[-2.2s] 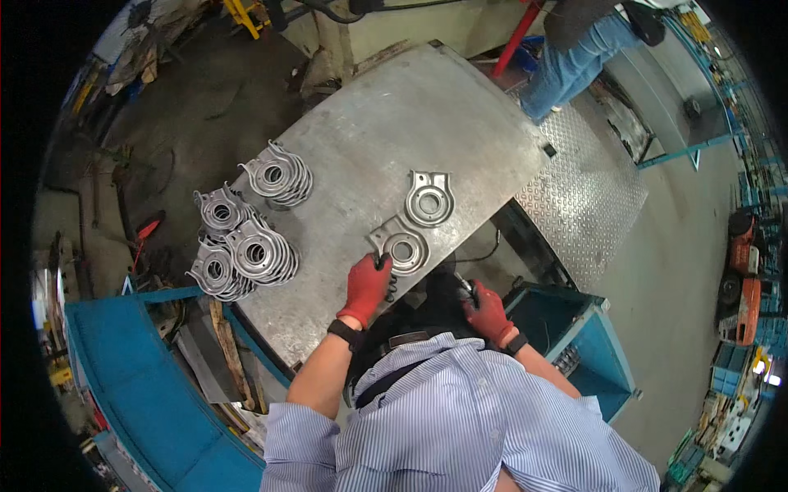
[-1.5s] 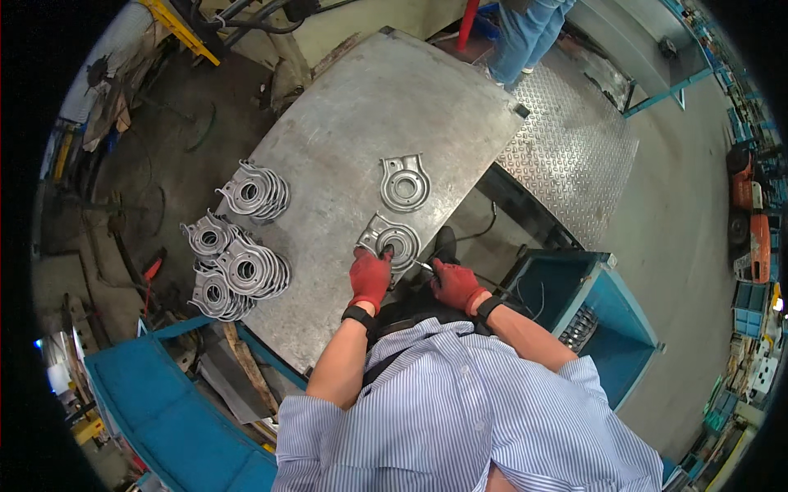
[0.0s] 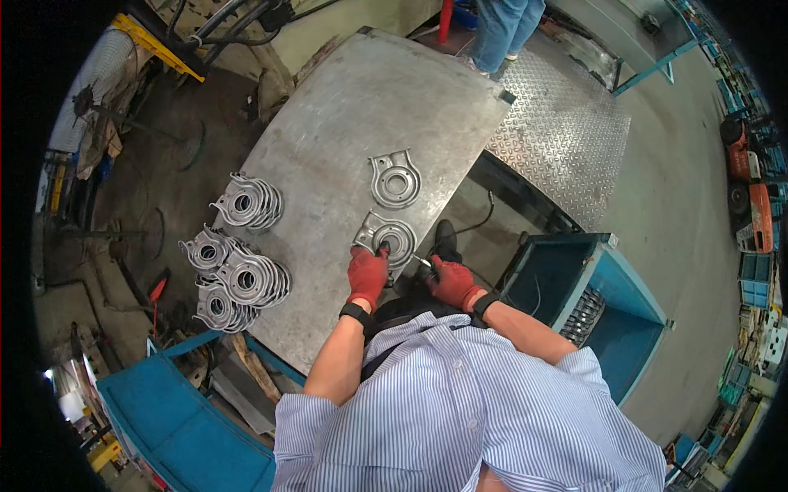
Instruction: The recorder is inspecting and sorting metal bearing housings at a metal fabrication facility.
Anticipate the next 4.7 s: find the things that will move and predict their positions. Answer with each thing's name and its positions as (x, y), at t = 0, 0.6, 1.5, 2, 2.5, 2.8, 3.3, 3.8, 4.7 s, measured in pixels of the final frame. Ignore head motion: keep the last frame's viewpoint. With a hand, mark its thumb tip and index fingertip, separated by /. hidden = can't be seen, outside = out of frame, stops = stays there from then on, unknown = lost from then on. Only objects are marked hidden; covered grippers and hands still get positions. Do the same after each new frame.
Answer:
handheld pneumatic deburring tool: (428, 266) (430, 267) (446, 252) (468, 253) (478, 243) (453, 247) (448, 254) stops
stamped metal bearing housing: (388, 239) (388, 239) (382, 241) (298, 232) stops
stamped metal bearing housing: (394, 181) (394, 181) (394, 181) (394, 181) (395, 181) (411, 215) stops
left hand: (385, 248)/(357, 252) (387, 248)/(360, 251) (386, 244)/(356, 248) (352, 235)/(325, 232) (383, 190)/(368, 186) (398, 223)/(380, 227) stops
right hand: (426, 280)/(433, 265) (430, 278)/(433, 261) (443, 267)/(445, 248) (464, 263)/(465, 245) (472, 256)/(479, 236) (455, 261)/(459, 241) (446, 264)/(452, 251) stops

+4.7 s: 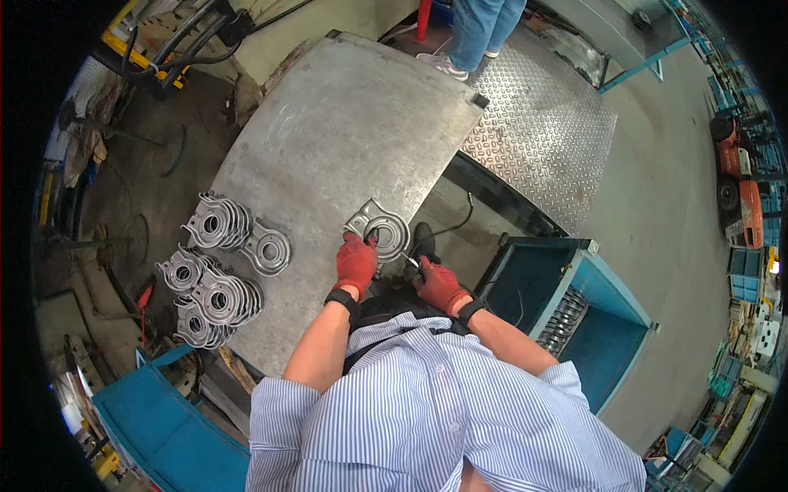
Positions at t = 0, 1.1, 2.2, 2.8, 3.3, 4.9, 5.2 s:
handheld pneumatic deburring tool: (416, 267) (435, 253) (450, 261) (459, 251) (503, 229) (505, 232) (496, 234)
stamped metal bearing housing: (380, 232) (386, 228) (191, 325) hidden hidden hidden hidden
left hand: (372, 238)/(352, 239) (375, 237)/(359, 238) (186, 335)/(182, 343) (153, 170)/(137, 166) outside unknown
right hand: (413, 279)/(420, 261) (426, 263)/(432, 249) (438, 267)/(442, 256) (449, 258)/(456, 247) (494, 232)/(503, 224) (500, 238)/(507, 236) (488, 237)/(494, 232)

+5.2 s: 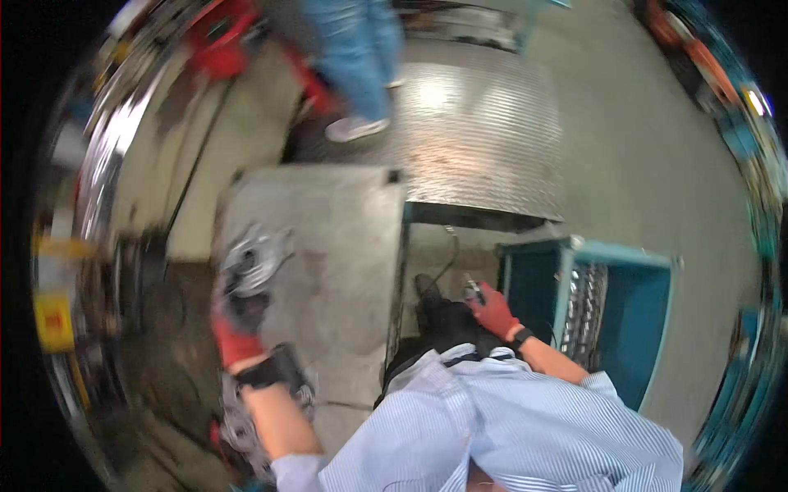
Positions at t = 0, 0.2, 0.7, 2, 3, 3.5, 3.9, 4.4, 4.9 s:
handheld pneumatic deburring tool: (475, 290) (470, 302) (451, 314) (414, 381) (408, 377) stops
stamped metal bearing housing: (251, 261) (302, 315) (348, 320) (365, 376) stops
stamped metal bearing housing: (254, 267) (300, 327) (340, 345) stops
left hand: (231, 280)/(239, 267) (285, 328)/(287, 312) (352, 347)/(356, 347) (358, 395)/(366, 400) (366, 386)/(364, 394) stops
right hand: (468, 300)/(473, 288) (463, 309)/(464, 298) (443, 326)/(441, 311) (422, 387)/(409, 374) (417, 388)/(408, 368) (414, 390)/(409, 373) stops

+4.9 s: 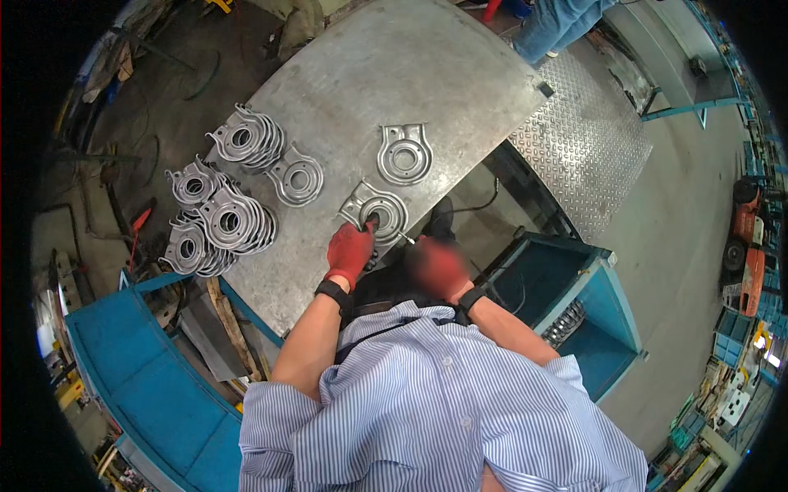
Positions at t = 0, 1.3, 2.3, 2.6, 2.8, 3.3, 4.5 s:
handheld pneumatic deburring tool: (412, 244) (465, 217) (448, 225) (451, 229) (448, 224) (444, 223) (442, 220)
stamped metal bearing housing: (376, 213) (295, 174) stops
stamped metal bearing housing: (404, 155) (404, 155) (414, 184) stops
left hand: (373, 221)/(355, 233) (388, 162)/(366, 159) (409, 191)/(381, 184) stops
right hand: (411, 260)/(420, 241) (463, 233)/(472, 215) (445, 237)/(455, 225) (447, 242)/(457, 227) (446, 238)/(455, 224) (441, 236)/(450, 224) (439, 236)/(448, 222)

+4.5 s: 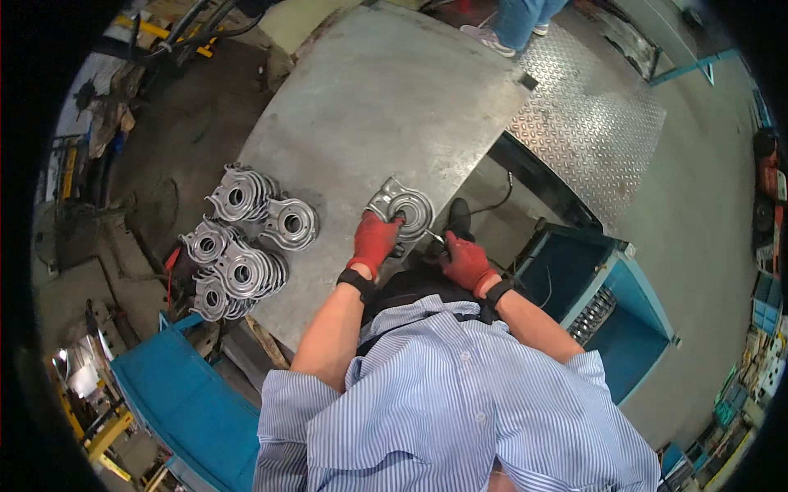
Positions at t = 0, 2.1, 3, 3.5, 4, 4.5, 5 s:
handheld pneumatic deburring tool: (440, 240) (556, 226) (549, 218) (544, 222) (534, 225) (509, 216) (511, 217)
stamped metal bearing housing: (404, 210) (283, 227) stops
stamped metal bearing housing: hidden hidden outside (378, 24) (392, 141) (400, 163) (412, 161)
stamped metal bearing housing: hidden hidden hidden (381, 18) (390, 147) (399, 172) (399, 172)
right hand: (438, 257)/(446, 241) (546, 229)/(553, 227) (544, 223)/(550, 222) (536, 226)/(540, 221) (522, 230)/(527, 222) (497, 226)/(502, 212) (499, 223)/(505, 213)

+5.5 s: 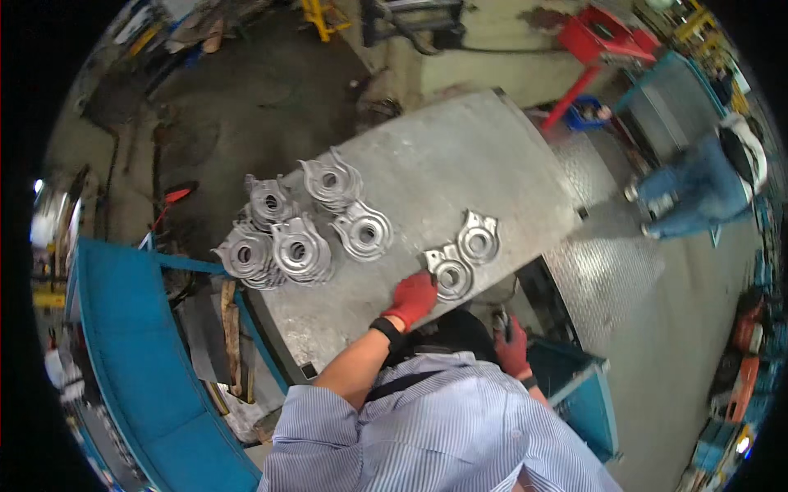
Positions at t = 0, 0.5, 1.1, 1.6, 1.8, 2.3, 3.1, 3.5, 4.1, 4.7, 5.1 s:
handheld pneumatic deburring tool: (506, 325) (468, 317) (459, 312) (458, 312) (459, 313) (460, 314) (496, 310) (511, 312) (498, 308) (487, 302) (485, 301)
stamped metal bearing housing: (448, 273) (442, 271) (441, 271) (439, 270) (439, 269) (441, 271) (360, 226) stops
stamped metal bearing housing: (478, 240) (478, 240) (478, 240) (478, 240) (478, 240) (478, 240) (478, 240) (478, 240) (470, 262) stops
left hand: (436, 277)/(425, 280) (440, 277)/(419, 280) (437, 278)/(420, 278) (436, 278)/(417, 279) (436, 278)/(418, 280) (439, 277)/(419, 280) (342, 233)/(330, 245) (460, 241)/(440, 228) (465, 266)/(443, 254) stops
right hand: (497, 329)/(503, 314) (465, 332)/(472, 311) (456, 324)/(464, 314) (454, 325)/(465, 310) (454, 326)/(465, 311) (453, 324)/(463, 311) (490, 321)/(502, 302) (503, 320)/(515, 305) (495, 321)/(501, 307) (484, 314)/(492, 305) (481, 315)/(491, 304)

